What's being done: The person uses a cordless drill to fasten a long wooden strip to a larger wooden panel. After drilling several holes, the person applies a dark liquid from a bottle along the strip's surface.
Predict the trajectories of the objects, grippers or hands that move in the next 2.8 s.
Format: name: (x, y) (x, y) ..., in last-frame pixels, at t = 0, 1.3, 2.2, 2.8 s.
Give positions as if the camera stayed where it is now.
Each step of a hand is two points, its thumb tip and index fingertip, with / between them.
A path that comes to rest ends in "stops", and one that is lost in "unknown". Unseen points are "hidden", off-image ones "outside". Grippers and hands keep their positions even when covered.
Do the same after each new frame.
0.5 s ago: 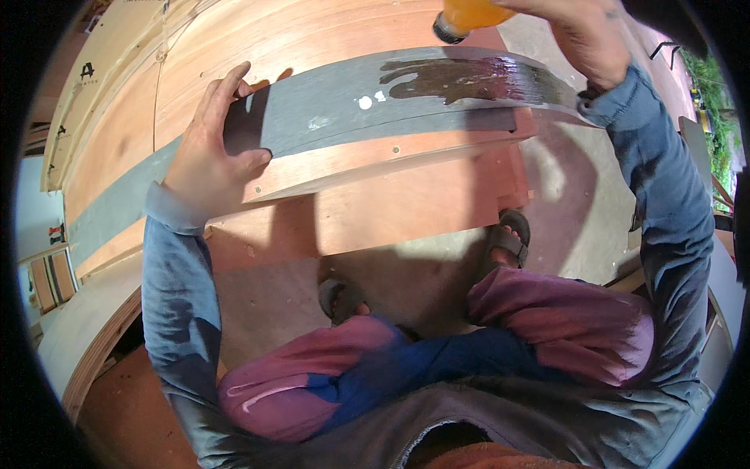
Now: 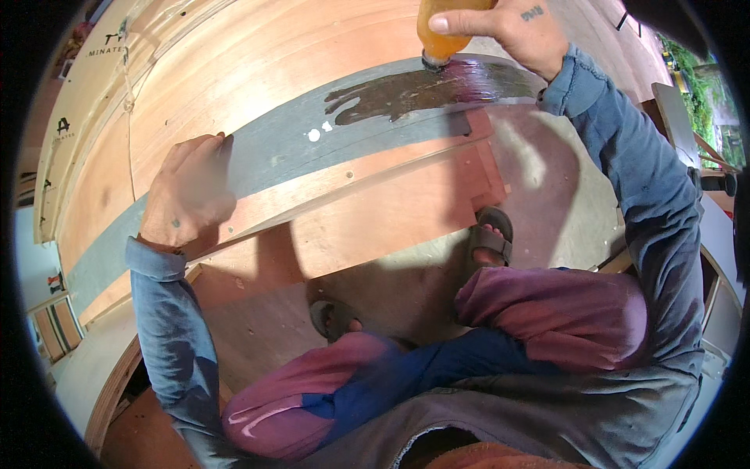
plastic bottle of amber liquid: (450, 21) (370, 46) (223, 97) (330, 69)
left hand: (219, 204)/(217, 135) (229, 207)/(219, 137) (223, 204)/(218, 138) (223, 209)/(200, 138)
right hand: (436, 35)/outside (365, 52)/outside (220, 116)/(206, 51) (322, 84)/(309, 0)

